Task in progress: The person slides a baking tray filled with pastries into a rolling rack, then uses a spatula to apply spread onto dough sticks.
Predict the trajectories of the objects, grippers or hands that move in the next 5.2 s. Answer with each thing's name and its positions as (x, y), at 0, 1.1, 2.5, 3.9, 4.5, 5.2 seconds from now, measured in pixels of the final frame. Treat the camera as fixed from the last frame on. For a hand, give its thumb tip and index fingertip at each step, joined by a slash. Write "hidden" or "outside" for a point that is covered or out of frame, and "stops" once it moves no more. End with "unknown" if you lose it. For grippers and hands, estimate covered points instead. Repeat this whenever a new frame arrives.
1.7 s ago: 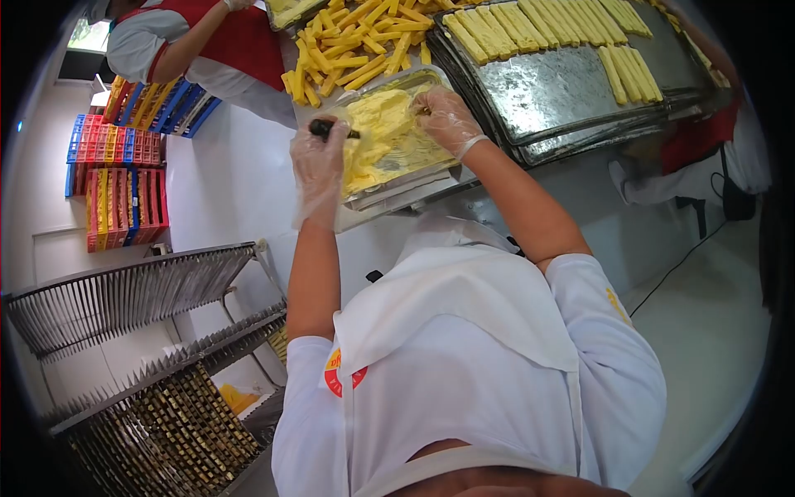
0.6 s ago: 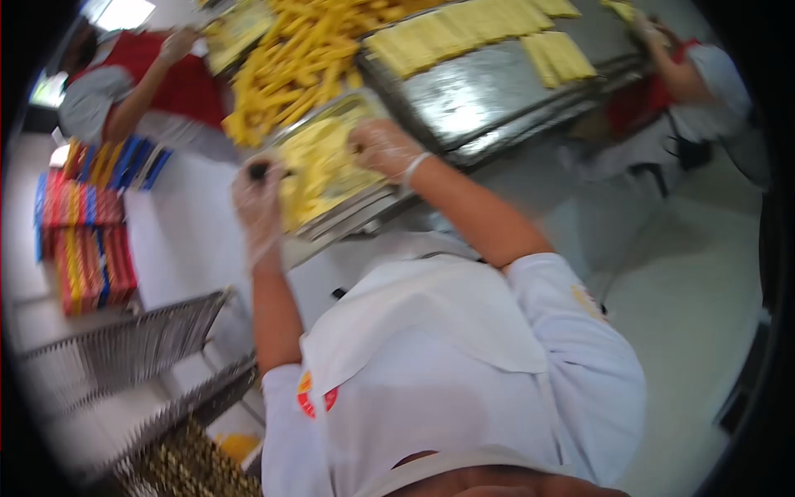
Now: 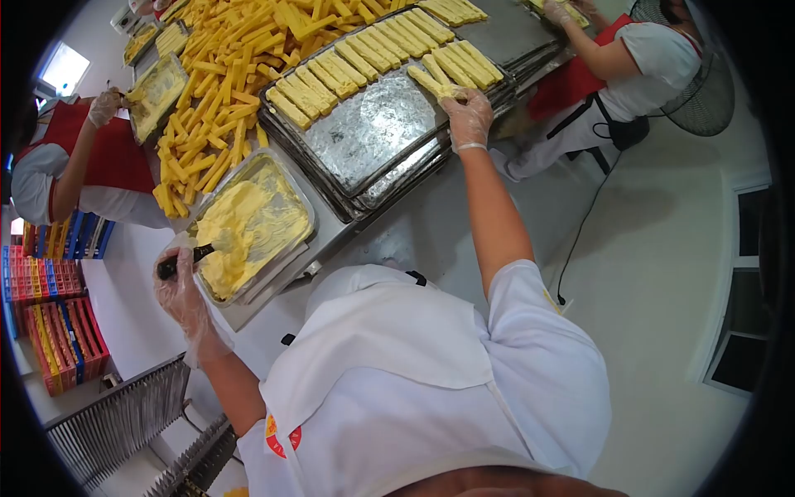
black-handled spatula: (202, 251) (143, 343) (194, 258) (180, 248) (200, 271) (203, 266)
yellow dough stick: hidden (218, 144) (251, 228) (236, 221) (244, 214) (428, 86)
left hand: (182, 250)/(177, 248) (135, 352)/(127, 352) (186, 251)/(184, 251) (171, 243)/(170, 240) (194, 264)/(192, 265) (190, 261)/(184, 260)
right hand: (445, 99)/(453, 93) (211, 146)/(216, 129) (260, 218)/(258, 209) (249, 219)/(221, 199) (265, 193)/(260, 179) (443, 99)/(453, 97)

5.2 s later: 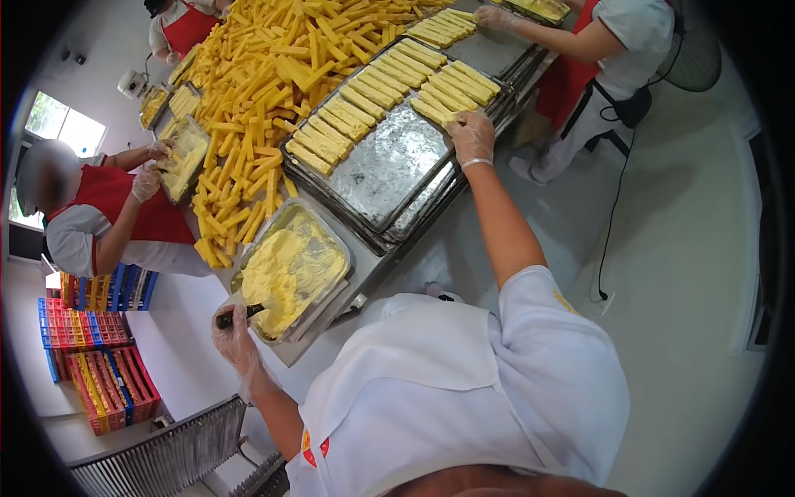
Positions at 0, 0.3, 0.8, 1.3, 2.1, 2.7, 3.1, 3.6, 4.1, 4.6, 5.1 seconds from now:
black-handled spatula: (250, 311) (246, 321) (253, 317) (255, 325) (249, 309) (262, 291) (249, 310) (228, 336) (250, 315) (275, 308) (279, 326)
small buttered dough piece: hidden hidden (454, 120) (455, 122) (494, 133) (545, 181) (519, 83) (327, 85) (332, 53) hidden hidden
bunch of yellow dough sticks: hidden hidden hidden hidden hidden hidden (300, 70) (300, 70) (300, 70) (299, 66) (248, 139)
left hand: (237, 307)/(232, 307) (230, 319)/(224, 320) (236, 316)/(230, 317) (236, 325)/(231, 324) (231, 309)/(224, 309) (246, 292)/(238, 290) (235, 314)/(227, 312) (218, 345)/(210, 344) (235, 325)/(227, 325) (262, 317)/(250, 322) (267, 337)/(255, 341)
right hand: (448, 123)/(457, 119) (469, 120)/(472, 111) (452, 125)/(456, 116) (453, 128)/(457, 119) (493, 134)/(495, 132) (540, 175)/(540, 171) (520, 84)/(515, 74) (320, 99)/(320, 81) (323, 57)/(335, 43) (286, 61)/(303, 44) (258, 125)/(238, 109)

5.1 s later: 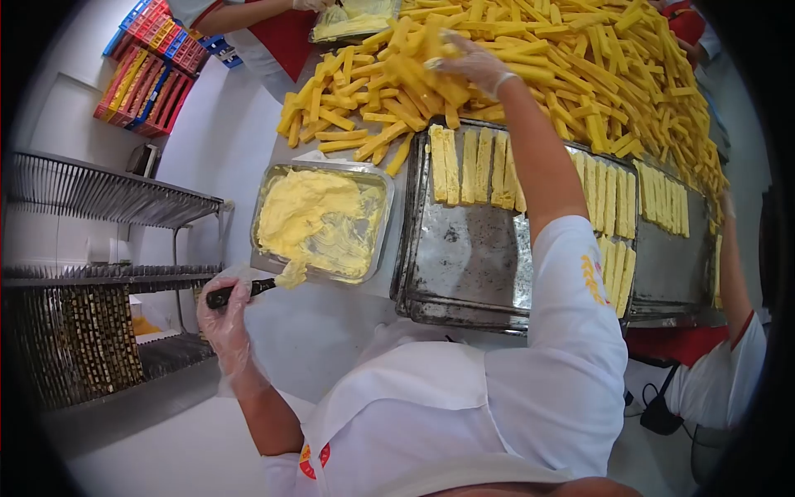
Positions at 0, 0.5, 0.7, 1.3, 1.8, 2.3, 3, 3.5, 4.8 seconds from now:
black-handled spatula: (257, 287) (245, 296) (233, 284) (208, 243) (209, 253) (255, 222) (246, 215) (255, 226) (259, 219)
yellow dough stick: hidden hidden hidden (338, 133) (303, 197) (309, 237) (307, 229) (310, 226) (337, 247)
bunch of yellow dough sticks: (422, 68) (369, 112) (364, 103) stops
left hand: (240, 287)/(228, 280) (225, 299)/(214, 292) (214, 283)/(204, 276) (195, 242)/(186, 232) (198, 250)/(191, 239) (261, 222)/(261, 215) (254, 219)/(254, 207) (243, 211)/(245, 203) (251, 207)/(248, 199)
right hand: (440, 75)/(441, 38) (354, 93)/(346, 67) (456, 51)/(461, 54) (338, 110)/(362, 104) (321, 177)/(323, 157) (329, 244)/(340, 226) (327, 238)/(343, 211) (334, 237)/(342, 208) (364, 258)/(371, 249)

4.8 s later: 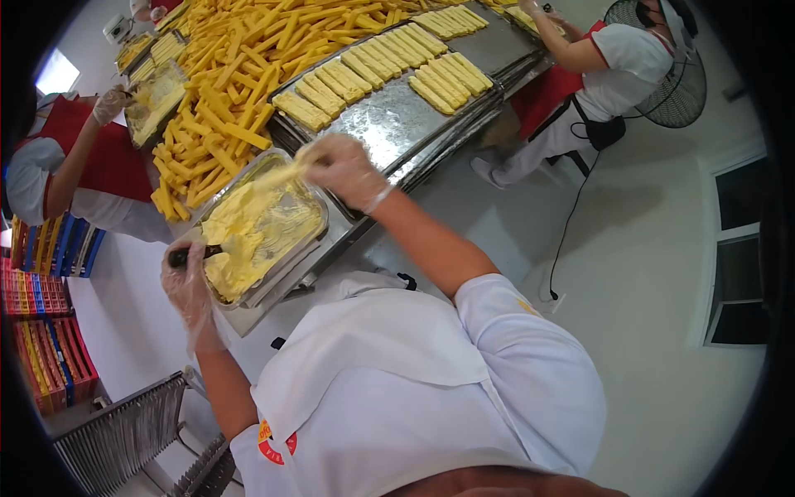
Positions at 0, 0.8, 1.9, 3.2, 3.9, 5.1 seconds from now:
black-handled spatula: (210, 250) (189, 259) (208, 235) (193, 257) (193, 239) (209, 250)
yellow dough stick: (283, 174) (393, 97) (416, 101) stops
yellow dough stick: hidden hidden (261, 216) (255, 222) (255, 221) (409, 106)
left hand: (196, 243)/(189, 243) (175, 259)/(166, 257) (210, 231)/(205, 229) (191, 244)/(191, 247) (201, 234)/(198, 236) (190, 249)/(184, 247)
right hand: (307, 172)/(306, 163) (375, 98)/(384, 87) (264, 213)/(259, 207) (266, 217)/(259, 200) (271, 219)/(246, 190) (421, 119)/(431, 117)

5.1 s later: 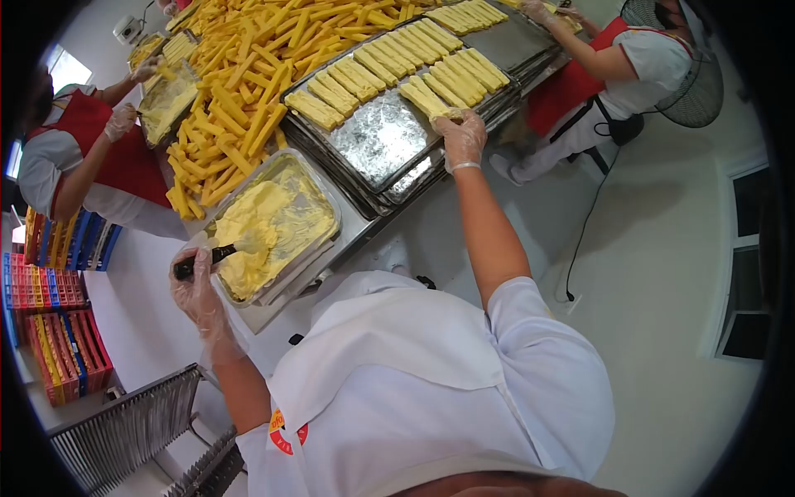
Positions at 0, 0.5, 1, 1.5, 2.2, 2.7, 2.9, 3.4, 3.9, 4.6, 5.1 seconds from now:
black-handled spatula: (220, 252) (213, 258) (203, 271) (205, 284) (213, 242) (220, 240) (226, 228) (222, 234) (230, 225) (221, 236) (218, 231)
yellow dough stick: hidden hidden hidden (260, 140) (280, 214) (270, 213) (270, 210) stops
left hand: (200, 251)/(194, 249) (194, 260)/(187, 257) (182, 275)/(175, 274) (203, 289)/(197, 288) (216, 235)/(212, 235) (225, 238)/(220, 237) (235, 226)/(230, 223) (218, 226)/(212, 224) (238, 220)/(230, 217) (211, 226)/(206, 225) (199, 229)/(195, 228)
right hand: (436, 117)/(446, 115) (453, 98)/(457, 95) (430, 79)/(439, 80) (264, 114)/(265, 109) (289, 202)/(288, 188) (283, 205)/(282, 189) (285, 204)/(273, 186) (287, 204)/(278, 189) (280, 202)/(270, 177) (286, 200)/(281, 190) (284, 210)/(260, 178)

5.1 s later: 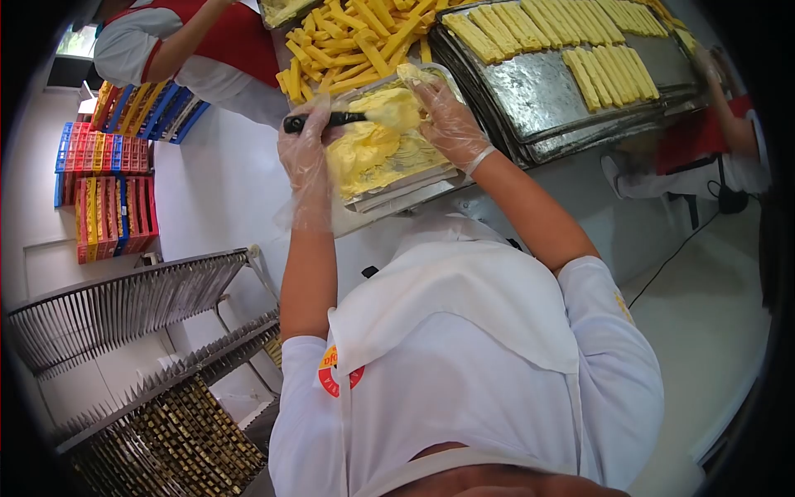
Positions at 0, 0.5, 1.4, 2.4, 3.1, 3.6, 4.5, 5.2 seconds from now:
black-handled spatula: (344, 118) (337, 134) (340, 135) (259, 191) (331, 123) (334, 123) (333, 110) (318, 132)
yellow dough stick: (397, 114) (396, 133) (575, 80) (566, 81) stops
yellow dough stick: hidden hidden hidden (351, 83) (400, 119) (401, 125) (391, 117) (383, 128)
left hand: (323, 110)/(316, 108) (337, 123)/(329, 116) (323, 120)/(315, 116) (250, 190)/(240, 186) (341, 127)/(335, 124) (317, 116)/(315, 115) (321, 100)/(320, 101) (307, 120)/(306, 120)
right hand: (423, 122)/(409, 80) (431, 126)/(419, 114) (588, 104)/(597, 101) (374, 73)/(388, 62) (425, 105)/(426, 98) (424, 114)/(418, 110) (415, 115)/(406, 92) (409, 123)/(392, 92)

